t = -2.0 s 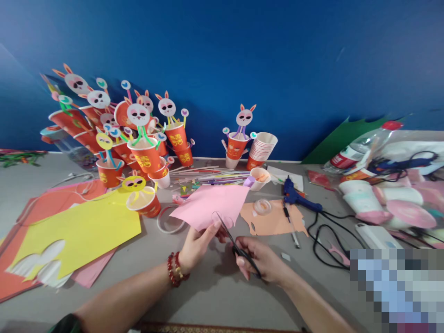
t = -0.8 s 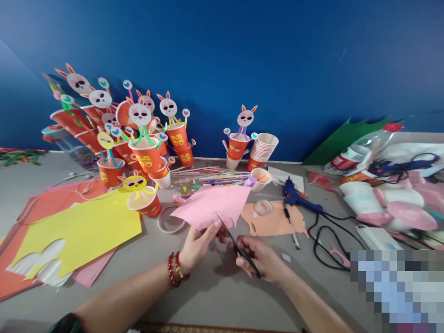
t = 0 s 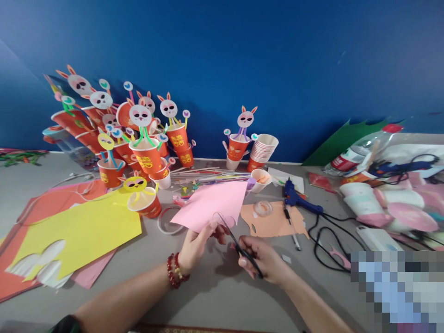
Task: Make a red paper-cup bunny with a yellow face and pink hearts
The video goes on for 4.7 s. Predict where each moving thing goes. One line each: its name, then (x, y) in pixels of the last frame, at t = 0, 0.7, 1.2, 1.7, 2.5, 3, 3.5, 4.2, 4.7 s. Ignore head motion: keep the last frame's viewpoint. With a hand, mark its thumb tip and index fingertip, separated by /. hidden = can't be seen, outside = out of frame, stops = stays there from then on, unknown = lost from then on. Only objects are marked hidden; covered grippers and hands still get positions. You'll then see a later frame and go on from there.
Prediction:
left hand: (215, 221)/(224, 234) (216, 223)/(227, 234) (219, 225)/(230, 234) (220, 225)/(230, 233) (218, 226)/(236, 238) (220, 229)/(236, 240) (223, 232)/(238, 252) (224, 231)/(239, 252) (222, 233)/(236, 240)
right hand: (235, 258)/(249, 256) (235, 260)/(249, 256) (241, 261)/(243, 258) (241, 259)/(243, 256) (241, 257)/(244, 255) (245, 259)/(240, 254) (244, 261)/(241, 257) (243, 257)/(242, 256) (244, 258)/(245, 256)

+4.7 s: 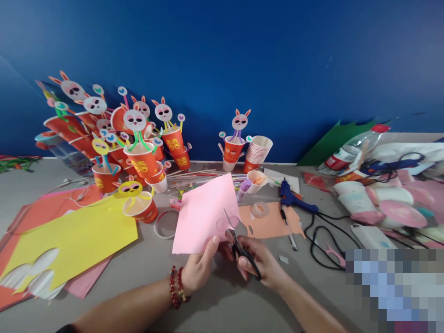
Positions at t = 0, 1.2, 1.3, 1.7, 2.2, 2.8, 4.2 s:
pink paper sheet: (206, 213) (209, 229) (209, 232) (201, 235) (197, 239) (198, 238) (209, 240)
black-handled scissors: (237, 242) (247, 243) (246, 243) (244, 242) (242, 243) (242, 242) (251, 244)
left hand: (219, 236)/(233, 243) (195, 208)/(194, 188) (196, 215)/(197, 200) (191, 214)/(194, 207) (189, 215)/(192, 208) (189, 215)/(192, 209) (194, 221)/(189, 223)
right hand: (240, 260)/(242, 258) (250, 263)/(256, 255) (251, 263)/(257, 255) (248, 260)/(255, 255) (245, 261)/(256, 254) (245, 260)/(253, 255) (251, 256)/(253, 250)

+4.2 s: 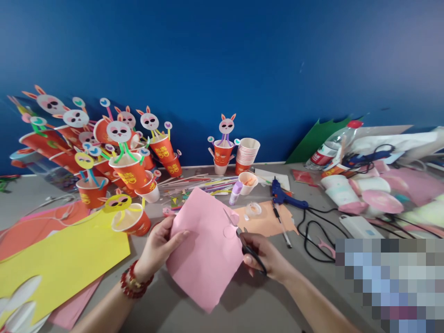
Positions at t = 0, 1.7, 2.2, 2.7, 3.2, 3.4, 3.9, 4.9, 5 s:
pink paper sheet: (204, 248) (211, 258) (211, 258) (215, 266) (209, 268) (209, 267) (209, 269) (217, 253) (215, 242)
black-handled scissors: (245, 247) (252, 251) (253, 250) (264, 220) (258, 231) (266, 222) (266, 218) (268, 221) (272, 223)
small pink paper circle: hidden hidden hidden (246, 231) (247, 234) (247, 235) (262, 227) stops
left hand: (187, 230)/(182, 232) (195, 236)/(194, 225) (193, 234)/(196, 222) (202, 243)/(204, 236) (200, 240)/(206, 234) (203, 242)/(207, 235) (205, 244)/(209, 238) (176, 240)/(198, 229) (184, 254)/(201, 237)
right hand: (245, 260)/(248, 253) (252, 257)/(237, 256) (254, 255)/(242, 251) (246, 236)/(252, 226) (244, 237)/(257, 234) (248, 237)/(253, 229) (265, 225)/(271, 224) (246, 235)/(255, 228) (249, 233)/(258, 226)

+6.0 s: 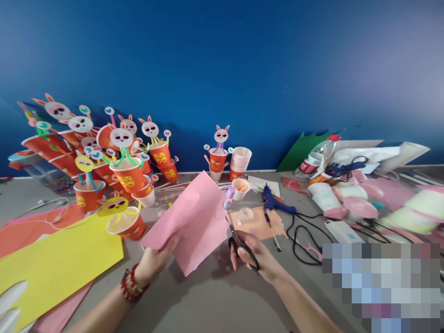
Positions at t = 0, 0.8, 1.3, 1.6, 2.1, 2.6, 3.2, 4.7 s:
pink paper sheet: (190, 221) (191, 225) (192, 226) (192, 226) (191, 226) (191, 228) (190, 229) (185, 230)
left hand: (182, 232)/(180, 226) (180, 234)/(182, 232) (180, 236)/(182, 234) (181, 235)/(181, 233) (183, 234)/(181, 232) (180, 233)/(179, 231) (177, 232)/(176, 232) (173, 231)/(172, 230)
right hand: (238, 250)/(236, 251) (236, 250)/(238, 251) (236, 250)/(239, 252) (235, 249)/(238, 252) (235, 248)/(239, 252) (235, 248)/(238, 252) (235, 252)/(241, 253) (234, 259)/(248, 253)

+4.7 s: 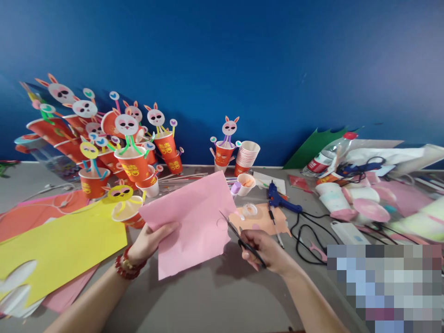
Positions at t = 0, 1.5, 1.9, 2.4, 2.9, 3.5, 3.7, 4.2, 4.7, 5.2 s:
pink paper sheet: (189, 222) (198, 203) (195, 203) (197, 204) (196, 204) (197, 202) (197, 202) (197, 201) (201, 201) (205, 195)
black-handled scissors: (239, 237) (237, 233) (233, 237) (233, 239) (232, 240) (233, 242) (233, 243) (233, 245) stops
left hand: (176, 223)/(176, 221) (198, 249)/(209, 239) (195, 227)/(206, 250) (195, 228)/(202, 254) (192, 228)/(203, 247) (189, 228)/(197, 248) (188, 226)/(194, 249) (185, 225)/(190, 248) (185, 219)/(186, 239) (187, 211)/(189, 236)
right hand: (238, 254)/(251, 249) (229, 243)/(246, 245) (229, 251)/(240, 251) (230, 253)/(238, 252) (229, 254)/(242, 251) (227, 257)/(244, 251) (227, 259)/(245, 252) (227, 262)/(245, 255) (226, 266)/(242, 258) (230, 260)/(242, 257)

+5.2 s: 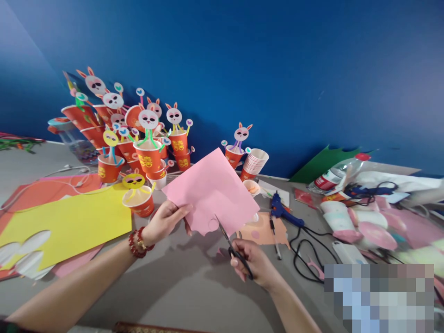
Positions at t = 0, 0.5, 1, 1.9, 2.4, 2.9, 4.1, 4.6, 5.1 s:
pink paper sheet: (212, 193) (215, 191) (216, 192) (216, 194) (216, 194) (218, 193) (225, 201) (227, 203) (230, 207)
left hand: (194, 205)/(192, 230) (197, 204)/(195, 224) (197, 205)/(194, 224) (195, 206)/(193, 223) (195, 205)/(192, 221) (206, 210)/(207, 222) (209, 217)/(204, 225) stops

